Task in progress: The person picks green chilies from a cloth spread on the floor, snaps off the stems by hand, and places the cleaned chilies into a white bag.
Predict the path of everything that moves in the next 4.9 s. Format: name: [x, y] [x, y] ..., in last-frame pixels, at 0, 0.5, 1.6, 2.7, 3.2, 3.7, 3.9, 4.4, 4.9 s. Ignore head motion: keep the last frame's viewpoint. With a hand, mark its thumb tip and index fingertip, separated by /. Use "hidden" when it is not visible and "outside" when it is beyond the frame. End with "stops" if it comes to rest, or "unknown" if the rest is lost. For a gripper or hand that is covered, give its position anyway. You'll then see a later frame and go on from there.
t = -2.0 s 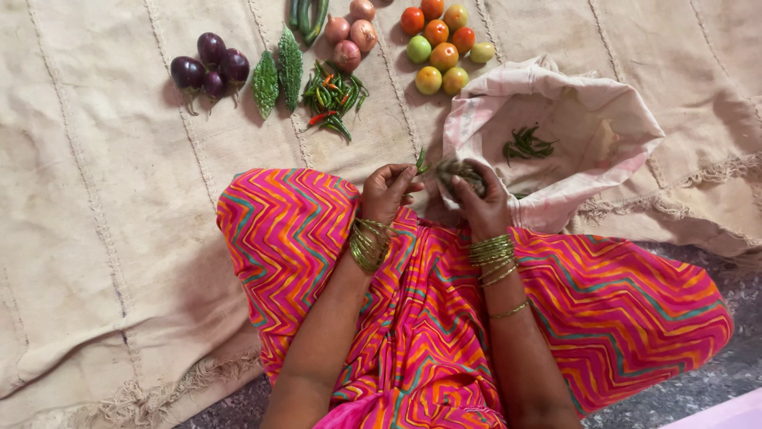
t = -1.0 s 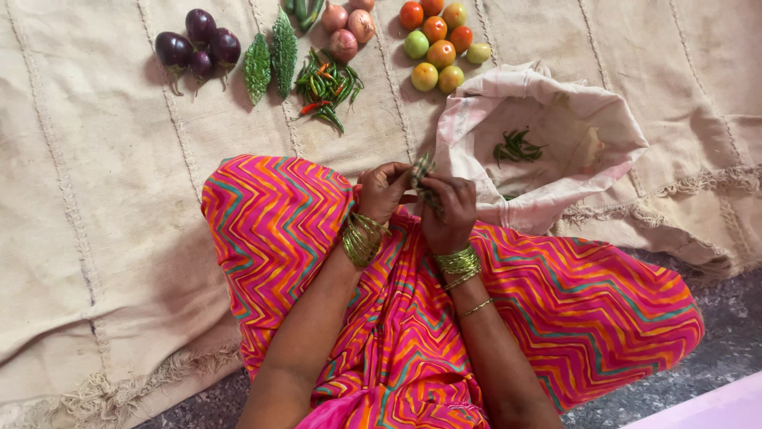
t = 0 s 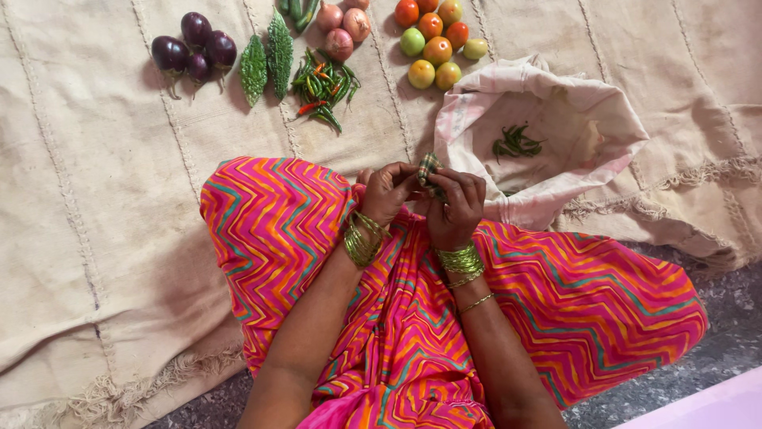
small checkered cloth: [430, 173] [428, 173] [420, 176] [469, 171] [453, 173] [448, 177] [444, 179] [441, 180] [465, 169]
few green chilies: hidden hidden [429, 162] [430, 172] [434, 174] hidden hidden hidden [441, 173]
right hand: [439, 192]/[434, 176] [437, 191]/[432, 176] [430, 192]/[424, 178] [467, 179]/[469, 165] [451, 180]/[453, 165] [447, 184]/[449, 166] [444, 185]/[445, 169] [441, 187]/[442, 170] [465, 173]/[473, 158]

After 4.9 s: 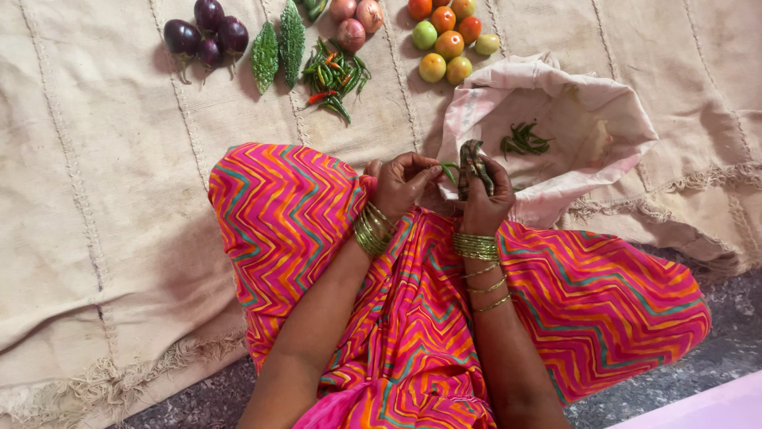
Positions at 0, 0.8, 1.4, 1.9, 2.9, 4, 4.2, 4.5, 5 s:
small checkered cloth: [473, 167] [457, 174] [458, 171] [469, 163] [467, 163] [462, 161] [468, 161] [454, 162] [449, 177]
few green chilies: [448, 170] [437, 160] [439, 159] [441, 167] [435, 166] [440, 166] [439, 163] [436, 170] [431, 169]
left hand: [435, 168]/[437, 163] [424, 163]/[424, 161] [428, 162]/[429, 162] [432, 167]/[432, 165] [426, 159]/[429, 157] [429, 163]/[430, 161] [429, 160]/[431, 160] stops
right hand: [472, 171]/[481, 157] [457, 178]/[459, 161] [460, 178]/[460, 159] [471, 176]/[472, 155] [472, 172]/[471, 154] [468, 173]/[470, 152] [472, 170]/[476, 151] [457, 172]/[459, 146] [441, 174]/[440, 159]

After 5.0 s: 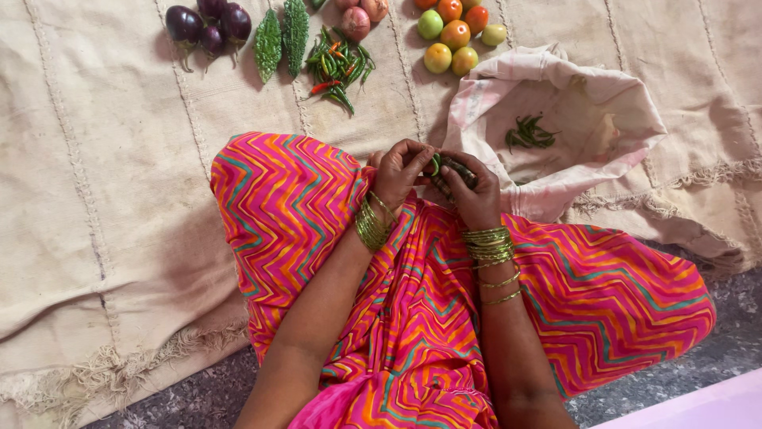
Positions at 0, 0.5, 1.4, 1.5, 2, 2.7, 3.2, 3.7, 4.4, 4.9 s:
small checkered cloth: [452, 173] [451, 160] [438, 166] [433, 167] [441, 164] [455, 159] [441, 163] [439, 162] [440, 163] [445, 162]
few green chilies: [435, 164] [427, 158] [420, 157] [421, 157] [422, 156] stops
left hand: [428, 151]/[431, 152] [417, 148]/[419, 149] [414, 150]/[409, 152] [417, 151]/[414, 155] stops
right hand: [445, 169]/[444, 154] [454, 166]/[464, 142] [437, 168]/[449, 146] [429, 172]/[439, 149] [435, 169]/[446, 146] [449, 167]/[461, 144] [436, 171]/[445, 147] stops

